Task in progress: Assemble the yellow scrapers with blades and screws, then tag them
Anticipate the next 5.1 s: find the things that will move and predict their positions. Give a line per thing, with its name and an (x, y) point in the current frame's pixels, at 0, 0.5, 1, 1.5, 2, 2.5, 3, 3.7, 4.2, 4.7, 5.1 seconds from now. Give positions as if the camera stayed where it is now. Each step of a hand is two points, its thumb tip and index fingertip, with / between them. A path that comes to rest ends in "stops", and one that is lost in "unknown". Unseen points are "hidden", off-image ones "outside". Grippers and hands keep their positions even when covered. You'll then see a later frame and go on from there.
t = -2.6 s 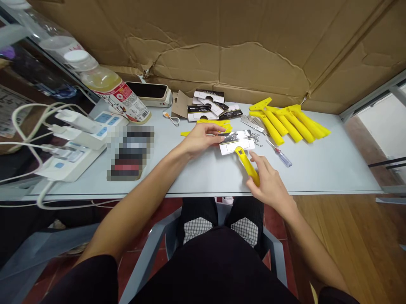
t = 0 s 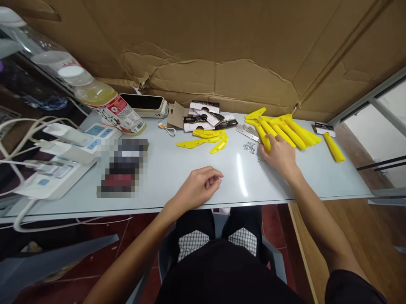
yellow scraper handle: (261, 133) (267, 131) (232, 150) (231, 165) (236, 171) (235, 173) (237, 172) (237, 172) (236, 172) (237, 171) (228, 175)
metal scraper blade: hidden hidden hidden hidden hidden hidden hidden hidden (242, 131) (238, 130) (227, 143)
left hand: (219, 179)/(223, 180) (220, 170)/(223, 170) (218, 130)/(217, 130) (223, 138)/(223, 144) (218, 150)/(218, 149) (217, 156)/(217, 151) (211, 151)/(215, 149) (221, 154)/(217, 149) (220, 157)/(216, 154) (221, 154)/(217, 144) (223, 152)/(215, 140)
right hand: (263, 145)/(266, 138) (272, 138)/(270, 132) (241, 164)/(243, 157) (227, 168)/(229, 166) (232, 169)/(233, 167) (229, 170)/(234, 168) (231, 171)/(235, 167) (252, 136)/(252, 135) (253, 137)/(250, 137) (245, 132)/(242, 136) (234, 144)/(234, 145)

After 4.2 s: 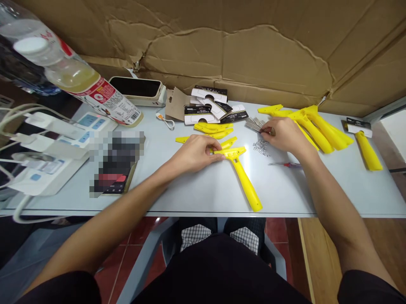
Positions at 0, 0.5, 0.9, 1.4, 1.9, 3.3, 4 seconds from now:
yellow scraper handle: (243, 177) (244, 178) (232, 182) (231, 180) (232, 181) (233, 181) (239, 180)
metal scraper blade: (254, 126) (248, 127) (234, 142) (237, 141) (234, 146) (232, 146) (235, 146)
left hand: (225, 157)/(221, 153) (226, 156)/(222, 143) (228, 154)/(220, 137) (227, 149)/(217, 135) (227, 150)/(217, 137) (225, 146)/(216, 136) (226, 146)/(223, 145)
right hand: (266, 134)/(262, 133) (258, 130)/(253, 134) (243, 145)/(242, 144) (244, 143)/(244, 143) (242, 147)/(242, 148) (240, 144)/(240, 149) (241, 149)/(244, 152)

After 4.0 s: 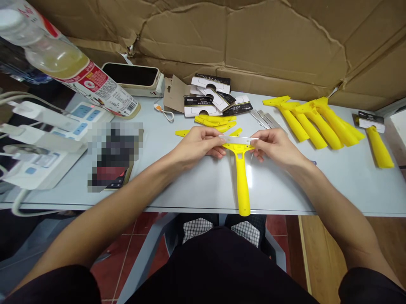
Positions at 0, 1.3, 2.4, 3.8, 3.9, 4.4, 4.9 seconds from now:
yellow scraper handle: (242, 177) (258, 173) (258, 175) (258, 178) (258, 178) (257, 175) (260, 174)
metal scraper blade: (239, 140) (251, 138) (249, 139) hidden hidden hidden hidden
yellow blade cover plate: (235, 133) (224, 140) (202, 127) (250, 146) (249, 145) (250, 142) (253, 142)
left hand: (229, 140)/(226, 139) (221, 142)/(220, 138) (207, 115)/(211, 121) (249, 146)/(245, 141) (249, 146)/(244, 140) (249, 144)/(242, 133) (253, 144)/(243, 135)
right hand: (245, 144)/(248, 146) (260, 142)/(266, 147) (257, 144)/(264, 148) (255, 146)/(256, 152) (255, 147)/(257, 152) (259, 143)/(256, 148) (259, 142)/(257, 147)

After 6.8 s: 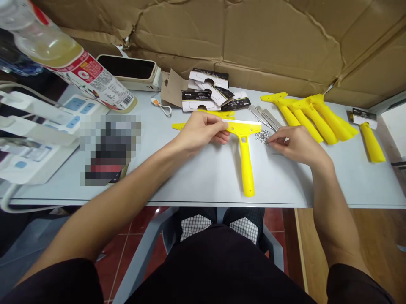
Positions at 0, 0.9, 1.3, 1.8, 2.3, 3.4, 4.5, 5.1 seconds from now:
yellow scraper handle: (246, 160) (247, 164) (248, 164) (248, 166) (249, 167) (249, 167) (250, 173) (251, 174)
metal scraper blade: (242, 122) (245, 125) (245, 126) (246, 126) (247, 128) (247, 128) (236, 132) (237, 133)
yellow blade cover plate: (243, 129) (245, 132) (246, 133) (247, 134) (247, 135) (248, 137) (243, 140) (244, 142)
left hand: (232, 125)/(229, 129) (234, 128)/(232, 132) (235, 128)/(234, 133) (235, 128)/(234, 134) (236, 130)/(236, 136) (237, 131)/(237, 137) (241, 136)/(241, 141) (241, 137)/(239, 143)
right hand: (272, 144)/(268, 145) (270, 145)/(267, 147) (268, 141)/(268, 145) (270, 144)/(267, 144) (268, 142)/(267, 144) (270, 141)/(268, 142) (243, 140)/(239, 143) (241, 140)/(239, 143)

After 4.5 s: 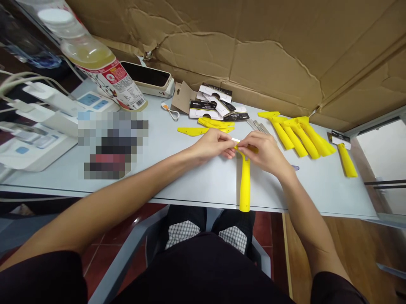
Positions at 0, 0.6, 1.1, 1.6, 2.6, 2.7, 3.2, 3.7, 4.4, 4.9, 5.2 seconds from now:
yellow scraper handle: (246, 177) (246, 178) (247, 176) (246, 176) (245, 172) (245, 172) (246, 173) (246, 173) (245, 171) (241, 166) (240, 168)
metal scraper blade: (236, 140) (236, 141) (238, 140) (237, 140) (246, 138) (246, 138) (247, 140) (247, 140) (243, 136) stops
yellow blade cover plate: (241, 148) (242, 149) (243, 147) (242, 148) (246, 145) (246, 145) (247, 146) (247, 147) (247, 143) stops
left hand: (239, 144)/(239, 149) (239, 145)/(238, 150) (238, 143)/(239, 146) (239, 143)/(239, 147) (235, 140)/(236, 144) (235, 140)/(236, 144) (236, 141)/(237, 144) (236, 141)/(237, 145) (238, 136)/(238, 140) (240, 136)/(236, 130) (238, 137)/(240, 138)
right hand: (241, 147)/(237, 150) (239, 148)/(238, 150) (252, 148)/(241, 150) (253, 149)/(240, 152) (270, 150)/(264, 150) (269, 152)/(262, 151) (269, 151)/(262, 150) (268, 145)/(260, 146) (251, 136)/(254, 136) stops

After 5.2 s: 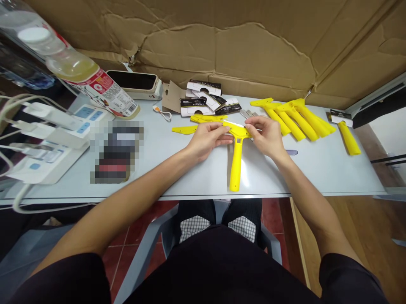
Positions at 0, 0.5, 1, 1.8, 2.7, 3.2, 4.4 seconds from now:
yellow scraper handle: (237, 159) (234, 160) (225, 150) (228, 156) (235, 163) (235, 162) (225, 159)
metal scraper blade: (234, 124) (234, 125) (230, 115) (231, 122) (226, 127) (233, 127) (235, 125)
yellow blade cover plate: (239, 132) (237, 133) (228, 122) (231, 128) (235, 137) stops
left hand: (231, 128)/(232, 129) (229, 128)/(228, 131) (217, 118)/(215, 120) (222, 124)/(220, 124) (229, 131)/(227, 126) (227, 128)/(225, 122) (227, 138)/(231, 136)
right hand: (245, 124)/(244, 125) (251, 122)/(247, 123) (267, 139)/(259, 140) (253, 127)/(249, 131) (227, 135)/(230, 135) (233, 134)/(236, 128) (234, 131)/(243, 122)

